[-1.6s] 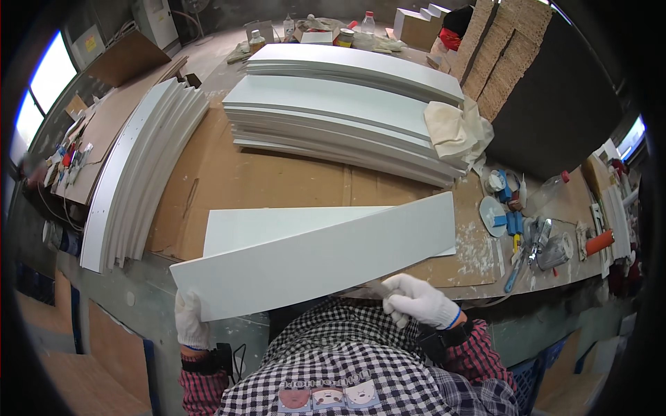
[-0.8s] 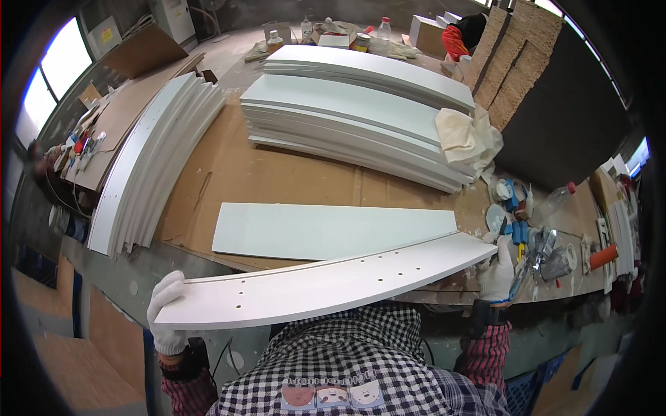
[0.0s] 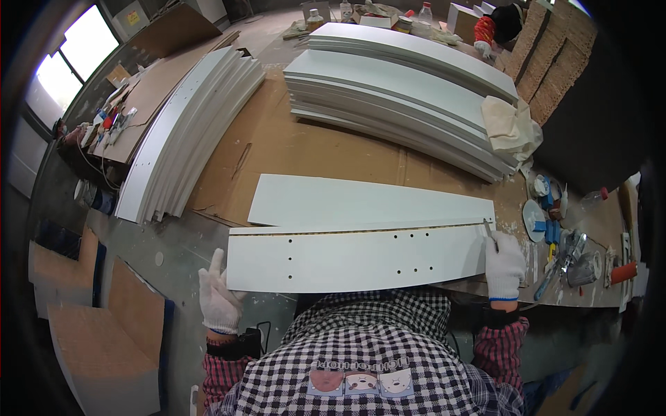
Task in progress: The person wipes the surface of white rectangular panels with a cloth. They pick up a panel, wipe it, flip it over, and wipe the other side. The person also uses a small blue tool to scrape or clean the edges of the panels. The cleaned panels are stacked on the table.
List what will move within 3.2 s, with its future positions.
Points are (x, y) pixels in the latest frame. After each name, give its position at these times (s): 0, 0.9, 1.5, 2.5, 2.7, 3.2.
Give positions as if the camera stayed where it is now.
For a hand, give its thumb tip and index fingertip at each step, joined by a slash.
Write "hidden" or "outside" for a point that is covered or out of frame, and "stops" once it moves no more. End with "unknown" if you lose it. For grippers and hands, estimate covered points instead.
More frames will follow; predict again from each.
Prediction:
thin metal scraper blade: (487, 229) hidden hidden (293, 246) (293, 243) (443, 223)
left hand: (198, 270)/(221, 252) (205, 269)/(237, 253) (209, 270)/(240, 254) (253, 270)/(258, 256) (252, 270)/(257, 256) (246, 262)/(251, 249)
right hand: (490, 241)/(493, 237) (298, 291)/(290, 285) (274, 284)/(270, 276) (309, 251)/(299, 245) (309, 249)/(300, 241) (460, 233)/(457, 223)

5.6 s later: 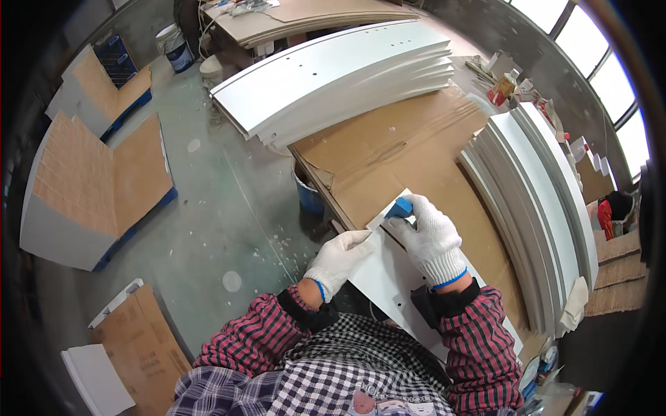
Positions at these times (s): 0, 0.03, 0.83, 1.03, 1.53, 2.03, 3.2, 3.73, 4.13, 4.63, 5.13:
white panel with groove and drilled holes: (432, 296) (431, 296) (425, 294) (426, 295) (431, 299) (431, 300) (421, 317) (419, 314) (419, 315) (417, 313) (412, 314)
small blue tool: (400, 208) (397, 208) (401, 198) (423, 213) (435, 264) (433, 263) (521, 385) (522, 372) (518, 374) (525, 370) (520, 364)
left hand: (371, 245)/(369, 235) (371, 245)/(369, 235) (373, 247)/(369, 236) (371, 246)/(367, 235) (370, 244)/(367, 235) (369, 244)/(366, 235) (339, 223)/(341, 214) stops
right hand: (396, 222)/(405, 207) (393, 222)/(402, 207) (398, 209)/(408, 196) (419, 223)/(428, 208) (429, 273)/(440, 259) (426, 268)/(435, 255) (526, 387)/(529, 383) (524, 372)/(529, 372) (524, 380)/(526, 381) (520, 371)/(525, 371) (515, 367)/(521, 363)

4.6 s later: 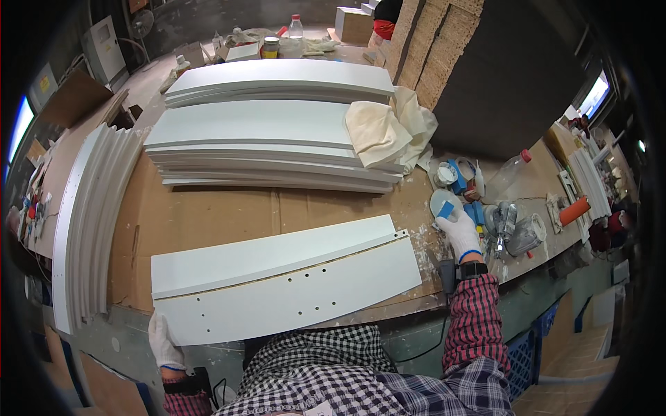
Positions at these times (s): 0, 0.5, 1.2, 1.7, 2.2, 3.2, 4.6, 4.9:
white panel with groove and drilled holes: (289, 294) (288, 299) (290, 296) (290, 296) (291, 295) (266, 294) (244, 299) (242, 301)
small blue tool: (446, 210) (411, 228) (408, 228) (449, 209) hidden hidden hidden hidden
cream wiping cloth: (376, 132) (376, 132) (376, 132) (376, 132) (375, 132) (202, 298) (169, 298) (183, 301)
left hand: (159, 316)/(160, 305) (157, 315)/(159, 307) (157, 315)/(159, 307) (157, 315)/(159, 307) (161, 316)/(162, 307) (170, 311)/(174, 303) stops
right hand: (439, 220)/(449, 209) (409, 238)/(411, 227) (407, 235)/(410, 223) (444, 212)/(460, 196) (402, 141)/(419, 114) (211, 306)/(205, 293) (174, 302)/(170, 293) (190, 301)/(183, 293)

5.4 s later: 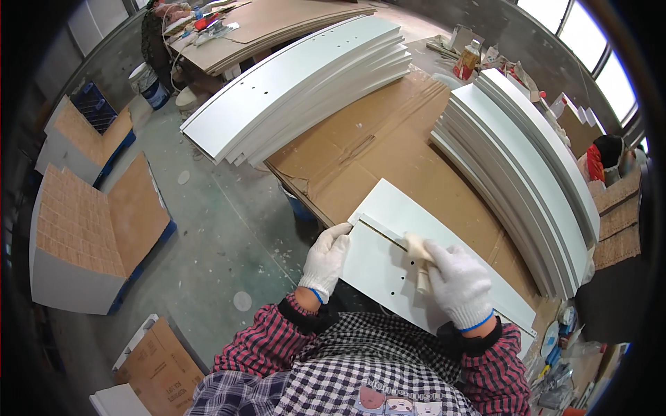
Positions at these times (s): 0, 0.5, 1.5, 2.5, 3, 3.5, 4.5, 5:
white panel with groove and drilled holes: (433, 288) (424, 291) (442, 298) (439, 306) (436, 305) (429, 315) (282, 56) (294, 53)
cream wiping cloth: (418, 255) (490, 198) (560, 212) stops
left hand: (346, 236)/(348, 227) (341, 237)/(342, 228) (343, 237)/(343, 228) (320, 230)/(319, 220) (322, 247)/(332, 241) (307, 286)/(328, 276) (173, 150)/(192, 142) (197, 119)/(214, 124)
right hand: (430, 266)/(429, 248) (498, 216)/(501, 201) (580, 263)/(588, 247) (528, 343)/(533, 336) (521, 350)/(521, 346) (531, 346)/(531, 339) (527, 333)/(515, 336) (540, 296)/(558, 276)

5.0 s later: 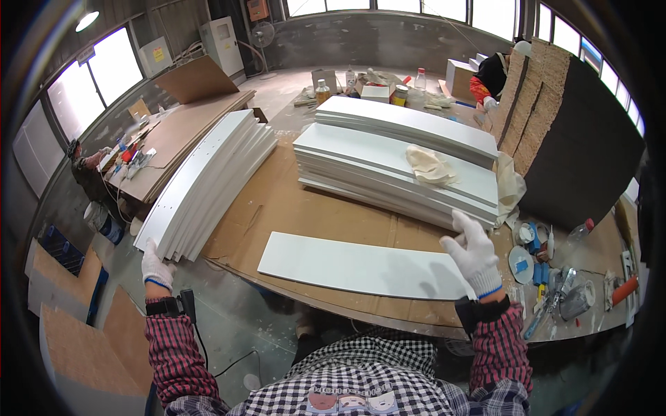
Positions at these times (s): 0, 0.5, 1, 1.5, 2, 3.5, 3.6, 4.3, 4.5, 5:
thin metal scraper blade: (515, 304) (515, 304) (515, 304) (500, 301) (499, 294) hidden hidden (266, 257) (301, 247) (485, 263)
cream wiping cloth: (430, 165) (424, 150) (479, 141) stops
left hand: (145, 240)/(158, 240) (208, 290)/(212, 289) (249, 271)/(240, 259) (261, 274)/(251, 260) (256, 279)/(246, 267) (254, 311)/(248, 302) (253, 314)/(248, 305) (248, 306)/(241, 296) (256, 283)/(246, 270) (269, 277)/(258, 264)
right hand: (446, 240)/(457, 213) (442, 157)/(445, 153) (497, 169)/(506, 152) (505, 309)/(511, 304) (501, 304)/(507, 301) (283, 274)/(282, 272) (297, 242)/(298, 239) (285, 256)/(288, 258) (312, 258)/(315, 253) (484, 273)/(491, 268)

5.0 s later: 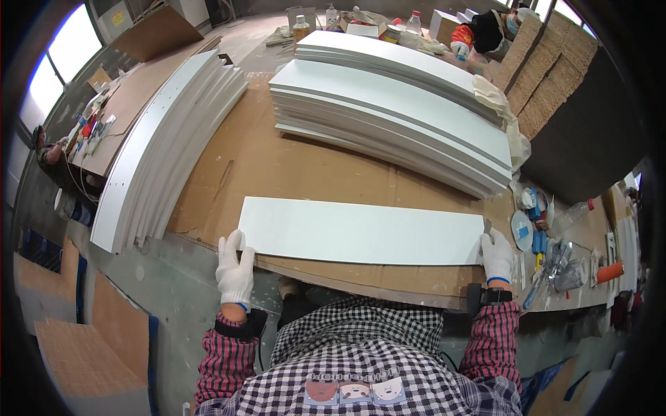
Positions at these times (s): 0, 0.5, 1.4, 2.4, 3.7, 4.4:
white panel with groove and drilled holes: (364, 233) (362, 278) (373, 275) (339, 273) (329, 267) (333, 270)
thin metal scraper blade: (487, 227) (475, 227) (368, 345) (309, 328) (276, 258) (258, 362)
left hand: (248, 248)/(235, 233) (245, 294)/(248, 288) (250, 307)/(239, 287) (209, 318)/(223, 307) (199, 295)/(229, 290) (193, 298)/(226, 290)
right hand: (485, 236)/(491, 230) (475, 240)/(479, 232) (387, 348)/(378, 347) (329, 328)/(328, 325) (303, 262)/(302, 258) (278, 361)/(272, 357)

